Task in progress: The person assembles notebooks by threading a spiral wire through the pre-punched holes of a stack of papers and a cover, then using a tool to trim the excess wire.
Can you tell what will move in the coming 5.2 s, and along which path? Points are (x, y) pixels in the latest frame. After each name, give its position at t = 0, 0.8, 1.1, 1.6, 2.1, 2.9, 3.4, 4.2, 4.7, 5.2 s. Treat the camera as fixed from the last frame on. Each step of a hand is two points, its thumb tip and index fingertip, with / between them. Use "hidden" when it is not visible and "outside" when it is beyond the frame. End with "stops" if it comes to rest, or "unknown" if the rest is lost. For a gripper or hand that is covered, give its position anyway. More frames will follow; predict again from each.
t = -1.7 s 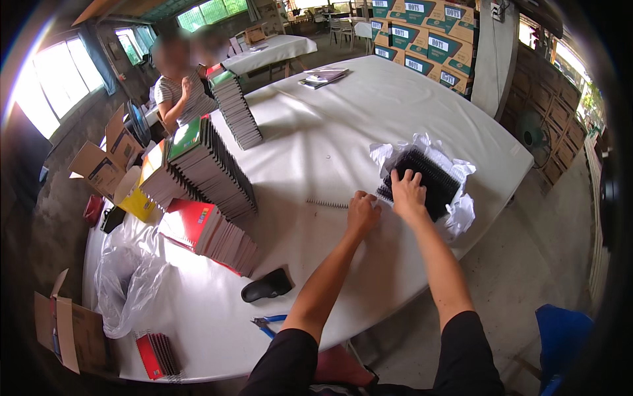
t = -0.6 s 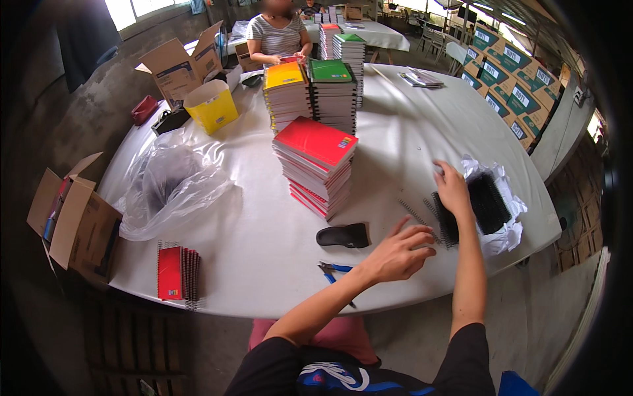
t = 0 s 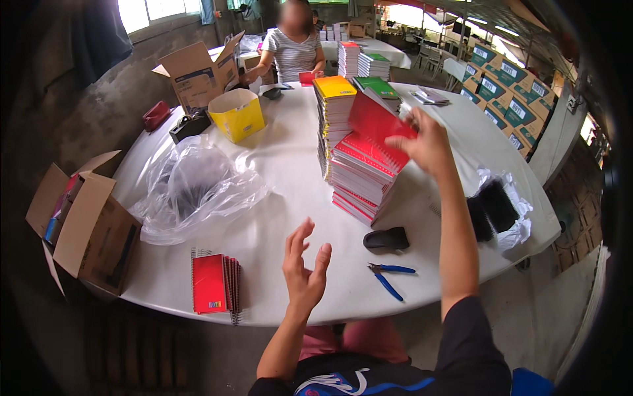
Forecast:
red notebook: (379, 121) (307, 275) (306, 274) (306, 276) (312, 282) (304, 280) (304, 280) (313, 265) (296, 261) (291, 262)
black spiral wire: (413, 228) (354, 265) (355, 265) (352, 273) (358, 284) (343, 293) (333, 286) (319, 254) (305, 252) (297, 253)
black rubber sole-shaped tool: (386, 240) (386, 240) (386, 240) (386, 240) (373, 238) (334, 261) (316, 273) (394, 243) stops
blue-handled cutting pliers: (387, 275) (387, 275) (387, 275) (387, 275) (387, 275) (387, 275) (387, 275) (387, 275) (327, 285) (329, 294)
left hand: (324, 244)/(314, 224) (336, 275)/(313, 269) (335, 274)/(315, 266) (336, 280)/(313, 271) (338, 288)/(313, 277) (326, 288)/(301, 275) (321, 285)/(281, 258) (301, 266)/(274, 249) (300, 271)/(263, 256) (286, 275)/(253, 265)
right hand: (384, 148)/(402, 131) (342, 270)/(339, 262) (344, 275)/(340, 268) (343, 277)/(337, 268) (374, 259)/(367, 246) (339, 268)/(326, 261) (324, 268)/(309, 262) (388, 279)/(394, 251) (326, 300)/(322, 275) (329, 300)/(323, 284)

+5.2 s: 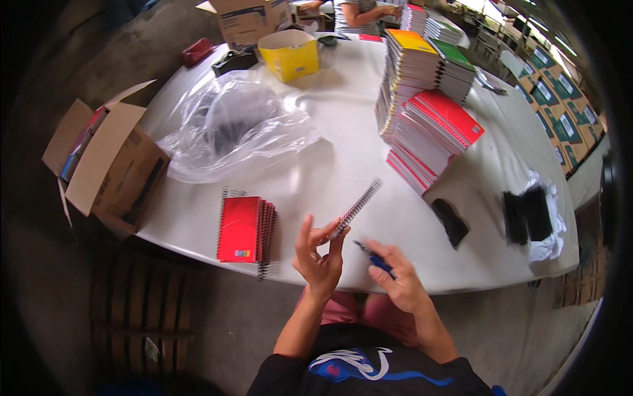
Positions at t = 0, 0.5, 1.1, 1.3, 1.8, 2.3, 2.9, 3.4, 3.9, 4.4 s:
red notebook: (348, 217) (281, 228) (242, 228) stops
red notebook: (448, 116) (448, 116) (448, 116) (448, 116) (448, 116) (448, 116) (361, 208) (339, 244) stops
black spiral wire: (356, 208) (273, 205) (234, 213) (225, 215) (226, 217) (223, 223) stops
black spiral wire: (491, 214) (491, 214) (491, 214) (491, 214) (491, 214) (491, 214) (491, 214) (466, 201) (395, 249) (392, 252)
blue-handled cutting pliers: (377, 260) (415, 249) stops
left hand: (338, 231)/(305, 213) (244, 256)/(236, 239) (214, 256)/(215, 238) (216, 248)/(221, 232) (211, 249)/(224, 234) (179, 284)/(172, 272) (355, 214)/(353, 203) (374, 252)/(357, 239) (376, 248)/(363, 240) (378, 252)/(357, 242)
right hand: (376, 268)/(371, 248) (304, 215)/(308, 178) (232, 248)/(207, 244) (257, 186)/(245, 178) (263, 185)/(252, 196) (434, 111)/(451, 90) (402, 231)/(415, 215) (463, 213)/(461, 198) (392, 247)/(385, 243) (382, 256)/(377, 241)

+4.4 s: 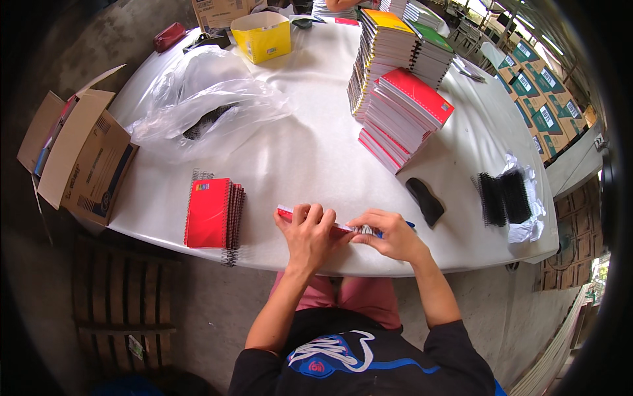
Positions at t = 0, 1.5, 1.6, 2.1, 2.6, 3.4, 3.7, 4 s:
red notebook: (315, 223) (327, 233) (325, 234) (317, 226) (332, 227) (325, 218) (307, 199) (315, 199)
black spiral wire: (365, 231) (381, 261) (376, 253) (361, 248) (347, 229) (327, 206) (315, 194) (322, 194)
black rubber sole-shaped tool: (425, 201) (364, 227) (386, 233) (339, 235) (332, 201) (389, 186) (375, 195) (375, 195)
blue-handled cutting pliers: (400, 226) (400, 226) (400, 226) (400, 226) (400, 226) (400, 226) (381, 226) (364, 237)
left hand: (351, 232)/(328, 222) (349, 247)/(322, 229) (348, 246)/(322, 228) (340, 237)/(312, 220) (341, 233)/(300, 198) (308, 212)/(286, 197) (303, 211)/(268, 192) (312, 214)/(277, 196)
right hand: (355, 235)/(349, 220) (369, 223)/(362, 217) (370, 232)/(362, 226) (357, 221)/(343, 211) (342, 210)/(329, 202) (399, 209)/(407, 181) (377, 240)/(379, 212) (347, 246)/(351, 215)

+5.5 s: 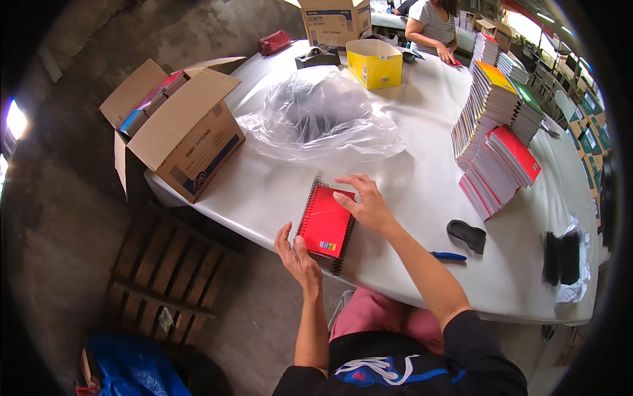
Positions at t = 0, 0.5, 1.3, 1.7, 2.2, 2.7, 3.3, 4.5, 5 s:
red notebook: (515, 152) (515, 152) (513, 152) (515, 145) (522, 151) (536, 144) (550, 150) (509, 291) (456, 242)
blue-handled cutting pliers: (445, 256) (445, 256) (449, 266) (484, 275) (489, 267) stops
white punched paper sheets: hidden hidden hidden hidden (505, 154) (513, 154) (527, 129) (522, 159) (522, 159)
left hand: (294, 237)/(290, 223) (276, 243)/(293, 220) (438, 278)/(433, 254) (476, 294)/(483, 271) (511, 228)/(514, 189) (524, 174)/(517, 162) (539, 151)/(534, 152) (486, 265)/(495, 265) (450, 245)/(449, 235)
right hand: (340, 193)/(341, 180) (350, 179)/(331, 191) (517, 157)/(525, 148) (513, 155)/(528, 135) (521, 155)/(526, 146) (536, 147)/(538, 139) (555, 153)/(544, 142) (535, 284)/(527, 281) (500, 265)/(517, 233)

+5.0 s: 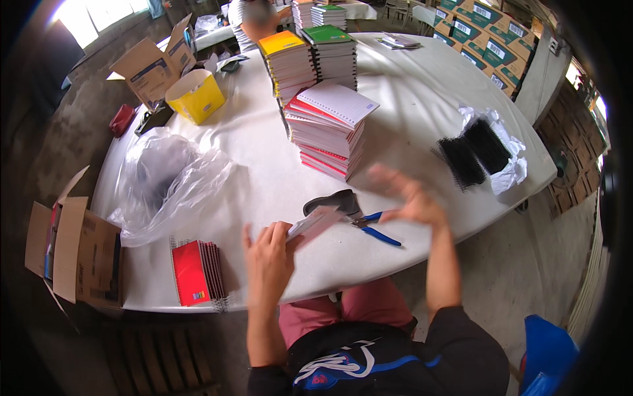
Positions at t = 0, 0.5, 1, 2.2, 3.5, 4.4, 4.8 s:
red notebook: (312, 228) (291, 248) (285, 254) (290, 261) (299, 255) stops
black spiral wire: hidden (459, 158) (422, 140) (334, 260) (345, 249) (358, 253) (341, 260)
black rubber sole-shaped tool: (332, 204) (332, 204) (332, 204) (332, 204) (332, 204) (332, 232) (315, 233)
left hand: (301, 237)/(293, 229) (289, 249)/(290, 238) (321, 254)/(298, 246) (323, 256)/(299, 254) (329, 256)/(305, 251) (329, 260)/(299, 258) (318, 261)/(288, 252)
right hand: (391, 213)/(392, 172) (465, 149)/(463, 144) (427, 150)/(420, 135) (338, 259)/(328, 256) (343, 251)/(337, 249) (345, 228)/(331, 227) (330, 229)/(315, 227)

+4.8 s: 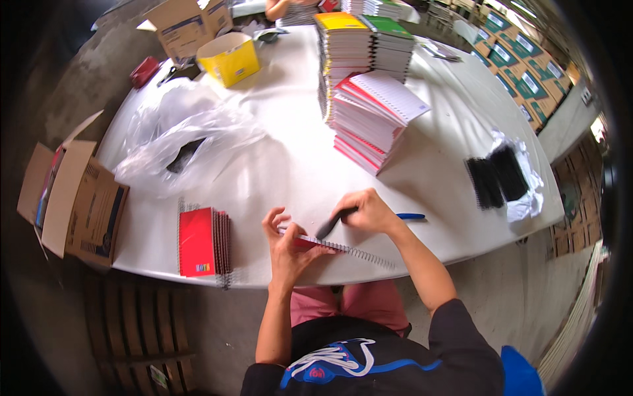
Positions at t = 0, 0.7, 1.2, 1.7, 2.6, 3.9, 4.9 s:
red notebook: (312, 244) (321, 246) (311, 237) (313, 224) (286, 222) (198, 244) (190, 242)
black spiral wire: (356, 253) (331, 242) (317, 224) (318, 221) (305, 213) (177, 239) (171, 238)
black rubber sole-shaped tool: (334, 222) (319, 219) (383, 180) (382, 195) stops
blue-handled cutting pliers: (405, 218) (405, 218) (405, 218) (390, 223) (326, 280) (380, 241) (380, 241)
left hand: (333, 250)/(303, 237) (330, 248)/(287, 226) (295, 232)/(278, 225) (313, 238)/(285, 224) (304, 245)/(297, 249) (178, 263)/(181, 247) (188, 286)/(176, 277)
right hand: (348, 220)/(334, 215) (328, 224)/(316, 217) (404, 191)/(406, 173) (388, 233)/(396, 209) (333, 282)/(324, 258) (205, 230)/(206, 200) (406, 102)/(415, 104)

